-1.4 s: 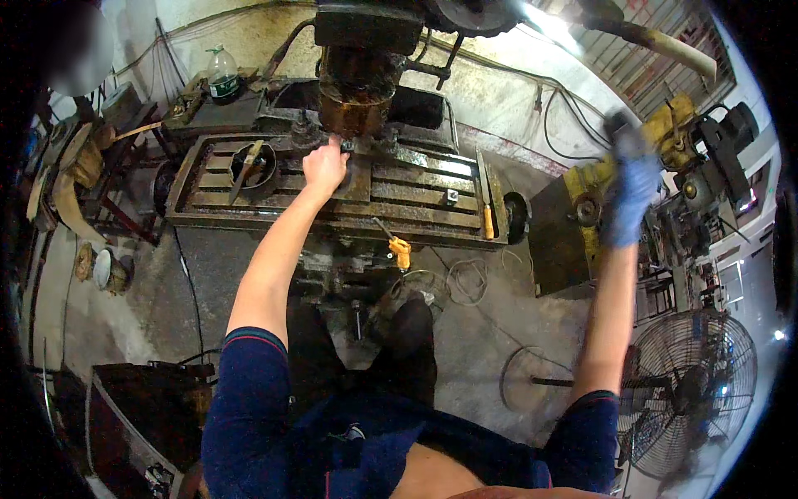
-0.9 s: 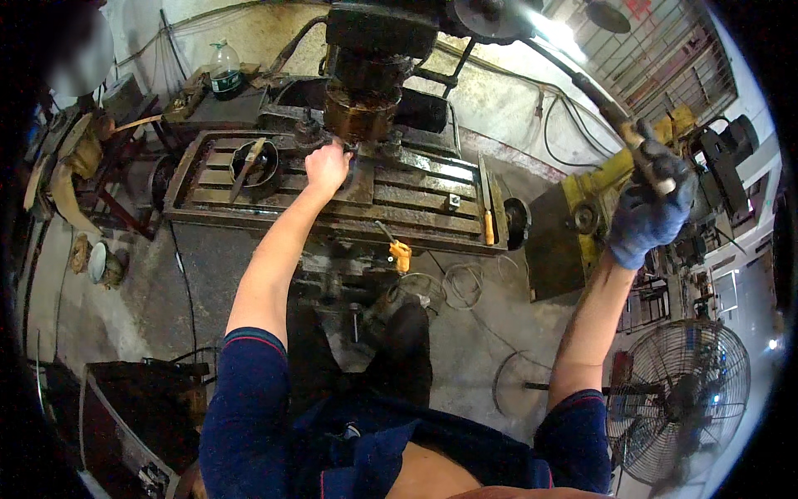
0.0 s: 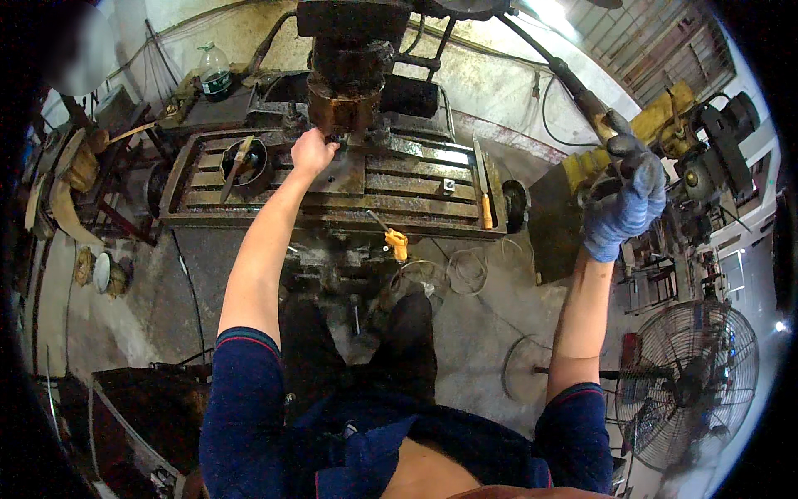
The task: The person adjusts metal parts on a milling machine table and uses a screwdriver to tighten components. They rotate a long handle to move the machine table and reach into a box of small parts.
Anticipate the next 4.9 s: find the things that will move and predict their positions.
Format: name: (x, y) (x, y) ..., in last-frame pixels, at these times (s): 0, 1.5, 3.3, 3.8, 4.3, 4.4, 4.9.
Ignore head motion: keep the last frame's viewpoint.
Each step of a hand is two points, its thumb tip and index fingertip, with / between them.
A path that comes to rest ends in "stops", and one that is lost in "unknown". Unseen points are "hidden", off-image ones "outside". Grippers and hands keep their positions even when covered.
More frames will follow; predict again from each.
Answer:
long feed lever with pale pipe handle: (591, 107) (567, 142) (643, 70) stops
yellow air gun with long metal nozzle: (393, 237) (393, 237) (393, 237) (400, 231) (420, 250) (382, 271) (380, 223)
small metal block: hidden hidden (120, 483) (131, 160) (288, 216) (291, 224) (279, 231)
left hand: (336, 145)/(320, 144) (227, 183)/(230, 165) (118, 482)/(110, 474) (115, 187)/(124, 159) (273, 208)/(283, 213) (277, 216)/(286, 223) (269, 229)/(281, 224)
right hand: (645, 165)/(626, 139) (584, 189)/(561, 173) (575, 205)/(568, 185) (388, 246)/(391, 251) (412, 280)/(421, 263) (392, 295)/(407, 281) (383, 257)/(405, 250)

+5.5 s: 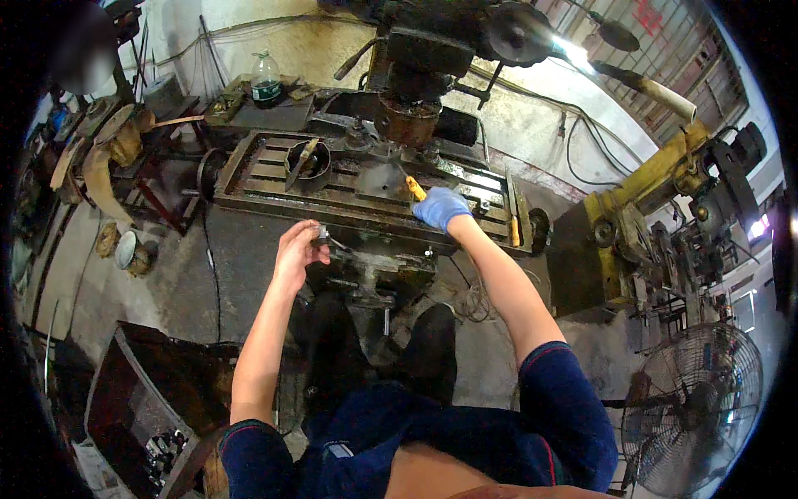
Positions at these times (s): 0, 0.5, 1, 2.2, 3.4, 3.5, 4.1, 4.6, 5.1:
long feed lever with pale pipe handle: (638, 82) (638, 82) (638, 82) (638, 82) (612, 129) (600, 137) (596, 142) (600, 135) (597, 143)
yellow air gun with long metal nozzle: (413, 186) (432, 251) (442, 224) (435, 245) stops
wooden-handled brush: (302, 162) (302, 162) (302, 162) (302, 162) (302, 162) (302, 162) (302, 162) (300, 151) (375, 154)
small metal block: (320, 233) (369, 224) (391, 176) (390, 152) stops
left hand: (316, 229)/(320, 225) (363, 220)/(367, 219) (377, 180)/(386, 173) (387, 162)/(376, 155) (387, 161)/(375, 156) (389, 161)/(376, 156) (346, 166)/(339, 154) (295, 167)/(292, 156) (369, 158)/(368, 153)
right hand: (419, 206)/(434, 206) (440, 273)/(456, 271) (432, 237)/(434, 233) (629, 147)/(636, 130) (653, 165)/(635, 152) (641, 177)/(625, 163) (637, 185)/(617, 178) (640, 175)/(625, 166) (637, 186)/(617, 177)

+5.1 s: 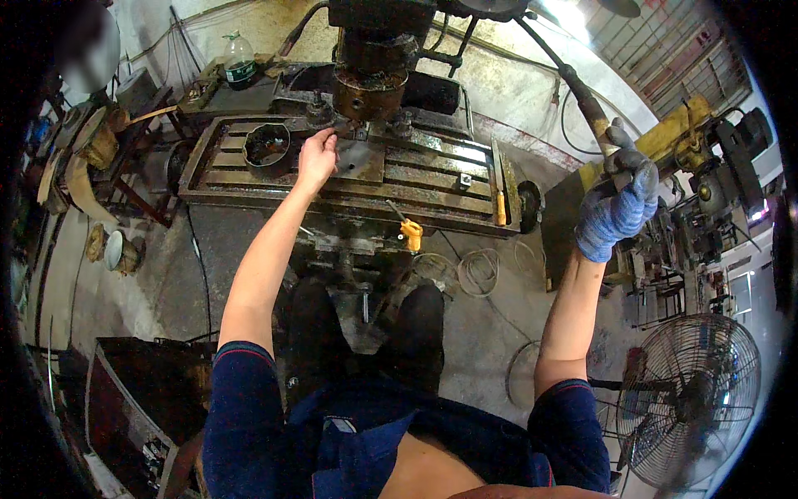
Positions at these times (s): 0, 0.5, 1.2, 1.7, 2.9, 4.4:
long feed lever with pale pipe handle: (594, 112) (579, 121) (562, 126) (577, 118) hidden (644, 20)
yellow air gun with long metal nozzle: (409, 228) (409, 228) (409, 228) (409, 228) (409, 228) (382, 156)
wooden-handled brush: (342, 131) (343, 141) (346, 148) (348, 145) (332, 133) (259, 145)
small metal block: (362, 132) (362, 132) (362, 132) (362, 132) (362, 132) (243, 254)
left hand: (334, 136)/(334, 131) (332, 147)/(336, 141) (330, 157)/(334, 150) (330, 159)/(331, 148) (313, 152)/(313, 140) (250, 257)/(245, 246)
right hand: (645, 170)/(619, 155) (626, 180)/(600, 173) (597, 189)/(578, 182) (627, 173)/(606, 152) unknown

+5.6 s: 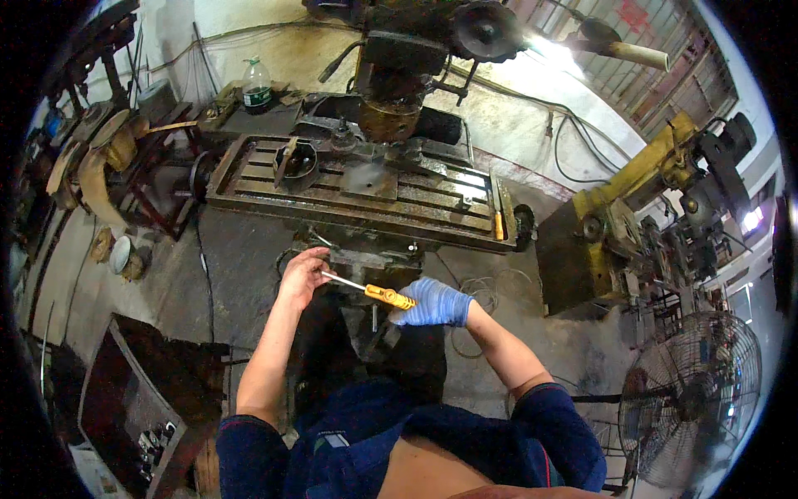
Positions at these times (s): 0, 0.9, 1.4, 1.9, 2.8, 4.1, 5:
yellow air gun with long metal nozzle: (378, 293) (340, 313) (348, 309) (342, 297) (419, 226) (416, 241) (416, 241)
small metal block: hidden hidden hidden (150, 273) (363, 170) (363, 161) (375, 157)
left hand: (319, 262)/(325, 250) (116, 445)/(102, 434) (141, 469)/(132, 461) (143, 266)/(149, 262) (350, 171)/(361, 160) (364, 168)/(364, 160) (372, 165)/(362, 156)
right hand: (394, 319)/(407, 312) (367, 336)/(370, 324) (370, 330)/(377, 321) (364, 324)/(365, 306) (406, 242)/(414, 241) (478, 309)/(478, 307) (595, 162)/(593, 151)

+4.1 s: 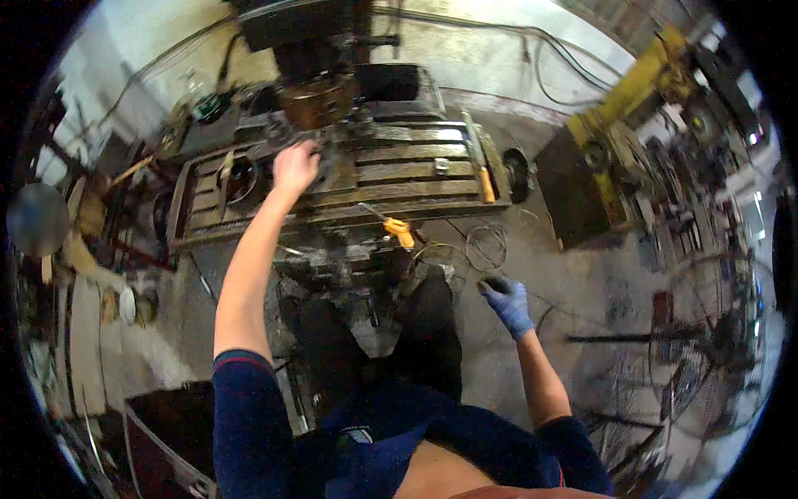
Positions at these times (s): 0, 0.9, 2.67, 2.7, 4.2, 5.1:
long feed lever with pale pipe handle: outside outside (545, 69) (544, 68) (533, 70) (609, 12)
small metal block: (317, 148) (330, 139) (304, 170) (300, 173) hidden hidden
left hand: (320, 155)/(318, 146) (329, 149)/(315, 142) (307, 180)/(305, 167) (303, 184)/(301, 169) outside/(185, 498) (73, 287)/(75, 287)
right hand: (483, 285)/(483, 280) (600, 100)/(594, 84) (611, 130)/(587, 110) (609, 129)/(585, 109) (584, 124)/(566, 104) (663, 34)/(659, 10)

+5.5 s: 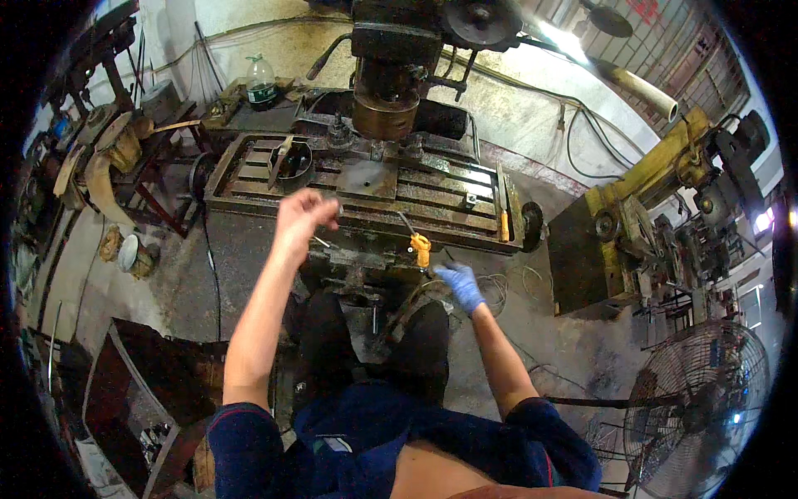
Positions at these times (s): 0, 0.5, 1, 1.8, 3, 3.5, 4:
long feed lever with pale pipe handle: (611, 72) (611, 72) (611, 72) (611, 72) (611, 72) (588, 58) (565, 110)
yellow air gun with long metal nozzle: (419, 242) (439, 228) (391, 173) (439, 241) (415, 243) stops
small metal block: (334, 208) (288, 262) (286, 269) (361, 198) (374, 153) stops
left hand: (328, 204)/(319, 212) (287, 257)/(279, 264) (289, 268)/(279, 277) (366, 205)/(351, 205) (375, 162)/(369, 153) (376, 159)/(365, 150) (369, 158)/(359, 152)
right hand: (432, 266)/(436, 260) (416, 248)/(426, 242) (392, 192)/(413, 193) (433, 269)/(443, 268) (512, 248)/(516, 245) (701, 101)/(682, 73) (637, 165)/(608, 146)

